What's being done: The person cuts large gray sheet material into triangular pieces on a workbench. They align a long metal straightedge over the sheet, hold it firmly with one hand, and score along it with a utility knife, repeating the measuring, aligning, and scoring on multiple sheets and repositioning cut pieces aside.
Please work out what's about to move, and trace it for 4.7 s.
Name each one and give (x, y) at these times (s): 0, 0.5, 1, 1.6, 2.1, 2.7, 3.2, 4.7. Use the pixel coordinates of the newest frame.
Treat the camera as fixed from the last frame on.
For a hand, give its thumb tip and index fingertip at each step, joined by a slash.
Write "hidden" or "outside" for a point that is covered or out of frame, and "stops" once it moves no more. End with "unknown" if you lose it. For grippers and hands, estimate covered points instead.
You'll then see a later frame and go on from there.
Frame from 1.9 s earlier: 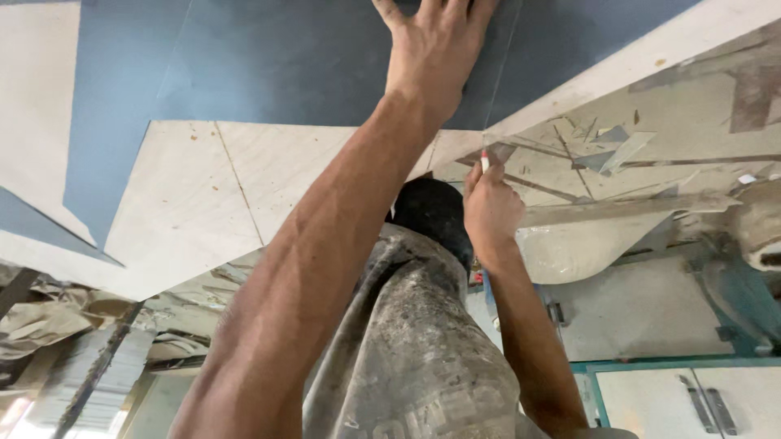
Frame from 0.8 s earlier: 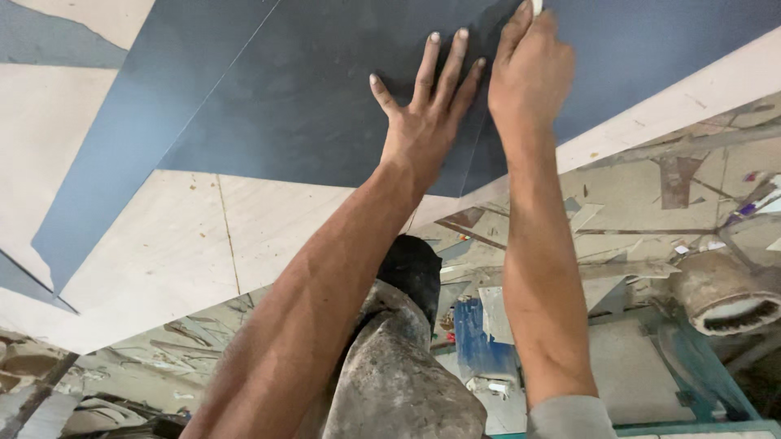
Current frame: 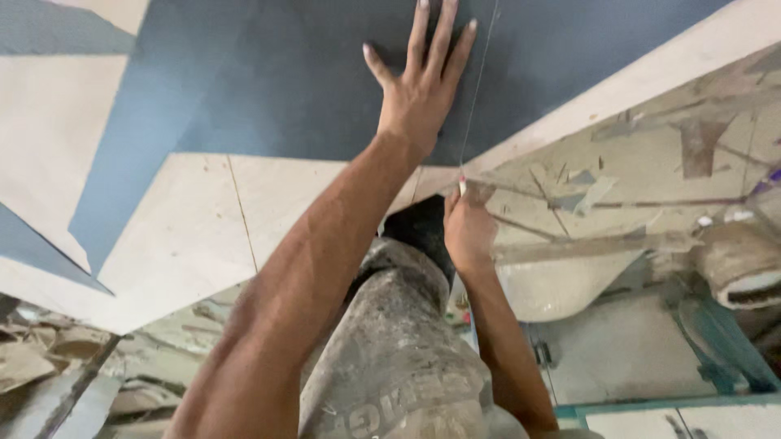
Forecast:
red and white utility knife: (463, 187) (563, 76) outside outside outside outside outside outside
left hand: (421, 102)/(474, 23) (436, 87)/(479, 10) (453, 105)/(483, 37) (454, 114)/(482, 55) (445, 121)/(475, 57) (466, 47)/(472, 1) (473, 49)/(470, 7) (446, 49)/outside
right hand: (453, 182)/(464, 192) (540, 86)/(536, 101) outside outside outside outside outside outside

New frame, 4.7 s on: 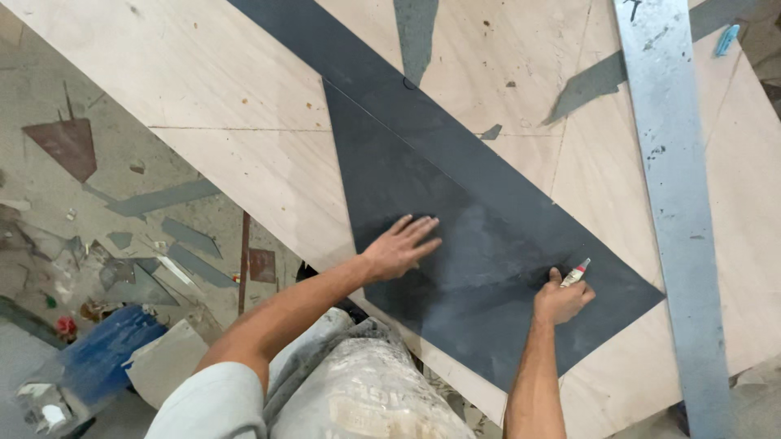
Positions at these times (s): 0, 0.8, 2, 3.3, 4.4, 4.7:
red and white utility knife: (574, 276) (563, 278) (484, 187) (367, 104) (357, 93) (411, 143)
left hand: (415, 265)/(439, 239) (354, 151)/(331, 91) (366, 165)/(341, 96) (355, 150)/(345, 99) stops
right hand: (555, 267)/(572, 279) (553, 269)/(571, 278) (480, 195)/(476, 193) (368, 113)/(389, 114) (356, 102)/(380, 105) (409, 152)/(428, 154)

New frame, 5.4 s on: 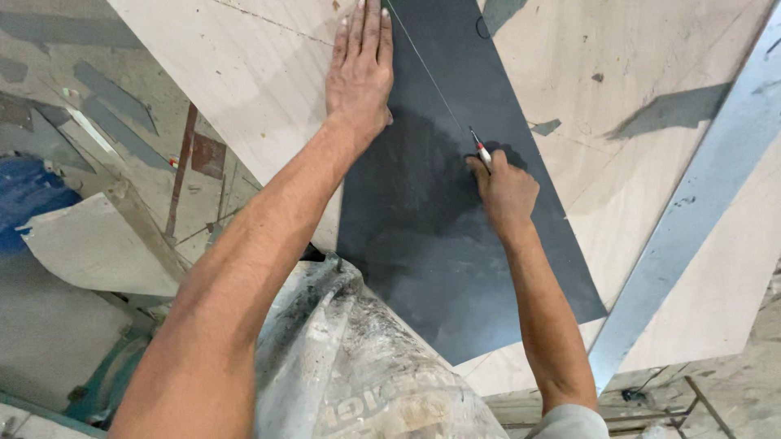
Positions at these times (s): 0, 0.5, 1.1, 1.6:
red and white utility knife: (484, 155) (485, 143) (471, 127) (520, 231)
left hand: (386, 116)/(383, 13) (439, 212)/(448, 145) (437, 203)/(451, 128) (428, 204)/(440, 134)
right hand: (470, 160)/(494, 173) (471, 149)/(494, 159) (464, 133)/(484, 144) (514, 235)/(531, 245)

